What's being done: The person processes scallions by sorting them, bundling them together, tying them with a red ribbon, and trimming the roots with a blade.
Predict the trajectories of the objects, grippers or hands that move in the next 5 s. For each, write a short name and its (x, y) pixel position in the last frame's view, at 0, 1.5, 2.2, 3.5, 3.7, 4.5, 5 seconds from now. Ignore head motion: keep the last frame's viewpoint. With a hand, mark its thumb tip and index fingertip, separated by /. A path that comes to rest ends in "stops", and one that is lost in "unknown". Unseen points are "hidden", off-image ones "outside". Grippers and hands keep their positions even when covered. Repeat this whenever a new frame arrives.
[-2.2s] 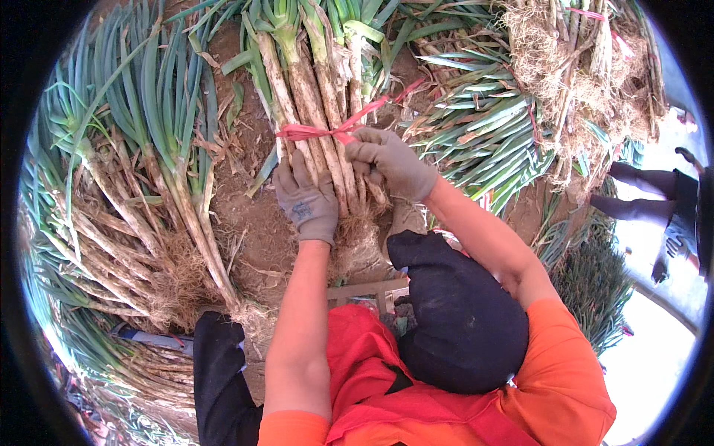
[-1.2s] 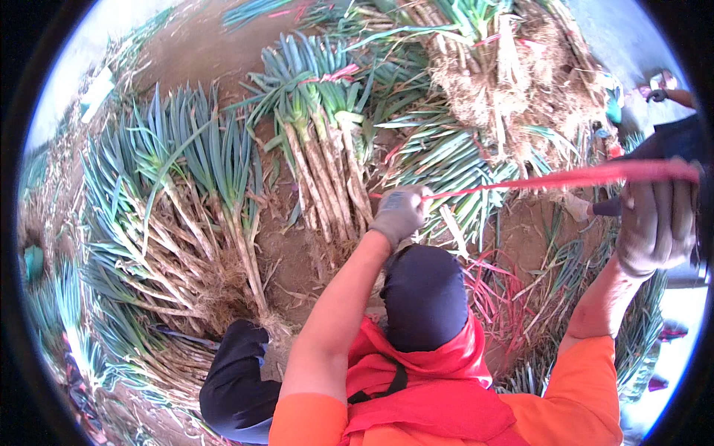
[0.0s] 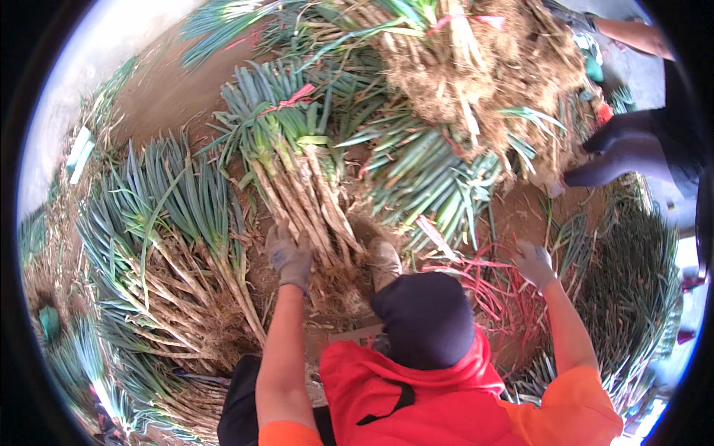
red ribbon: (292, 98) (282, 108) (259, 102) (455, 267) (487, 297) (479, 272) hidden
left hand: (303, 233)/(285, 221) (311, 228)/(287, 215) (313, 227)/(289, 215) (444, 264)/(452, 243) (529, 276)/(523, 265) (534, 333)/(531, 318) (343, 304)/(351, 296)
right hand: (514, 258)/(514, 253) (287, 98)/(294, 89) (271, 93)/(274, 91) (559, 272)/(559, 263) (570, 311)/(558, 275) (576, 274)/(579, 276) (530, 265)/(530, 256)

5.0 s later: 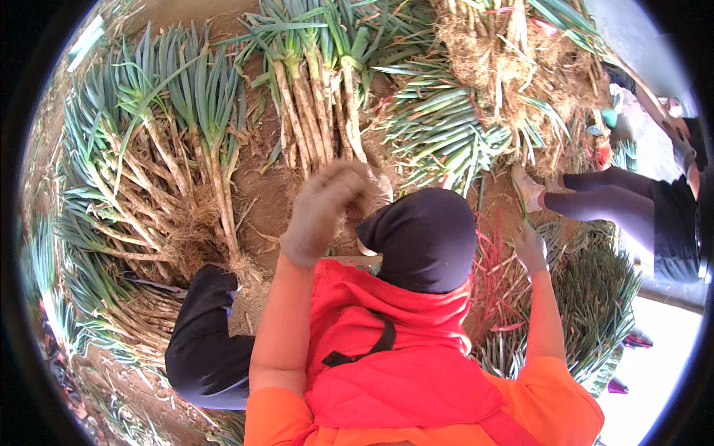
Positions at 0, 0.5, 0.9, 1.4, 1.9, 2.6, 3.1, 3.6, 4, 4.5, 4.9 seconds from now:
bunch of thick scallions: (307, 89) (307, 89) (311, 86) (308, 70) (296, 66) (292, 61) (272, 91) (265, 118) (206, 139) (215, 131) (187, 139)
single scallion: hidden hidden hidden hidden hidden hidden hidden hidden (266, 88) (265, 117) (413, 57)
left hand: (361, 191)/(368, 189) (314, 160)/(291, 150) (257, 168)/(256, 170) (319, 124)/(310, 131) (295, 136)/(310, 127) (277, 178)/(278, 171) (285, 173)/(309, 159) (292, 223)/(301, 194) (185, 232)/(231, 202) (178, 247)/(228, 222) (163, 237)/(183, 212)
right hand: (516, 237)/(518, 229) (327, 144)/(347, 125) (337, 136)/(358, 124) (342, 107)/(329, 110) (331, 108)/(324, 114) (325, 114)/(332, 110) (277, 150)/(299, 119) (276, 109)/(260, 122) (267, 100)/(269, 102) (258, 130)/(265, 133) (524, 143)/(490, 141)

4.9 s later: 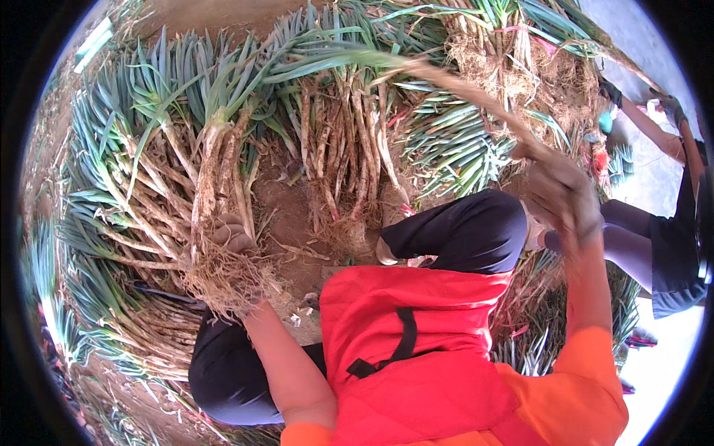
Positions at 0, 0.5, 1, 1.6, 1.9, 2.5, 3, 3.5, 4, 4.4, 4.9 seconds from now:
bunch of thick scallions: (221, 145) (283, 153) (250, 161) (119, 185) (115, 199) stops
single scallion: (446, 81) (358, 112) hidden hidden hidden hidden hidden hidden hidden hidden hidden
small bunch of thin scallions: hidden hidden hidden (356, 107) (358, 113) (333, 113) (287, 119) (254, 121) (266, 142) (264, 146) (310, 165)
left hand: (192, 243)/(215, 218) (301, 257)/(295, 223) (351, 340)/(291, 299) (163, 249)/(144, 251) (302, 192)/(299, 186) (324, 179)/(326, 179) (273, 187)/(284, 185) (223, 223)/(234, 210) (254, 229)/(264, 226) (266, 220)/(273, 223) (339, 217)/(334, 211)
right hand: (538, 154)/(509, 154) (364, 137)/(361, 139) (253, 173)/(232, 172) (343, 151)/(345, 153) (350, 157)/(363, 155) (325, 167)/(325, 160) (346, 171)/(352, 172) (331, 155)/(355, 145) (326, 149)/(344, 151) (356, 134)/(352, 136) (336, 199)/(339, 192)

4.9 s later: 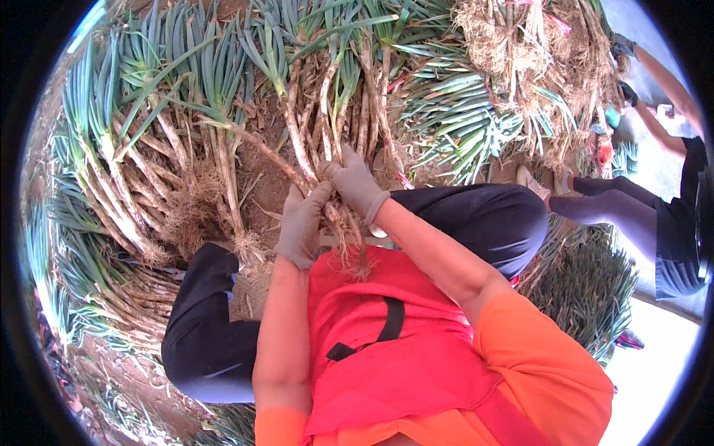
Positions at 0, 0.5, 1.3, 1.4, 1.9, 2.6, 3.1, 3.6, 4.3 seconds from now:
small bunch of thin scallions: (295, 125) (310, 142) (314, 162) (310, 163) (301, 158) (297, 157) (283, 151) (105, 355) (133, 327)
left hand: (324, 182)/(319, 176) (323, 218)/(331, 222) (331, 244)/(345, 239) (329, 251)/(342, 244) (326, 248)/(326, 242) (322, 242)/(323, 228) (313, 298)/(302, 281) (167, 383)/(144, 371) (174, 348)/(175, 342)
right hand: (322, 163)/(327, 156) (338, 142)/(337, 144) (320, 146)/(316, 155) (318, 147)/(316, 157) (336, 147)/(336, 147) (327, 146)/(324, 149) (294, 144)/(270, 149) unknown

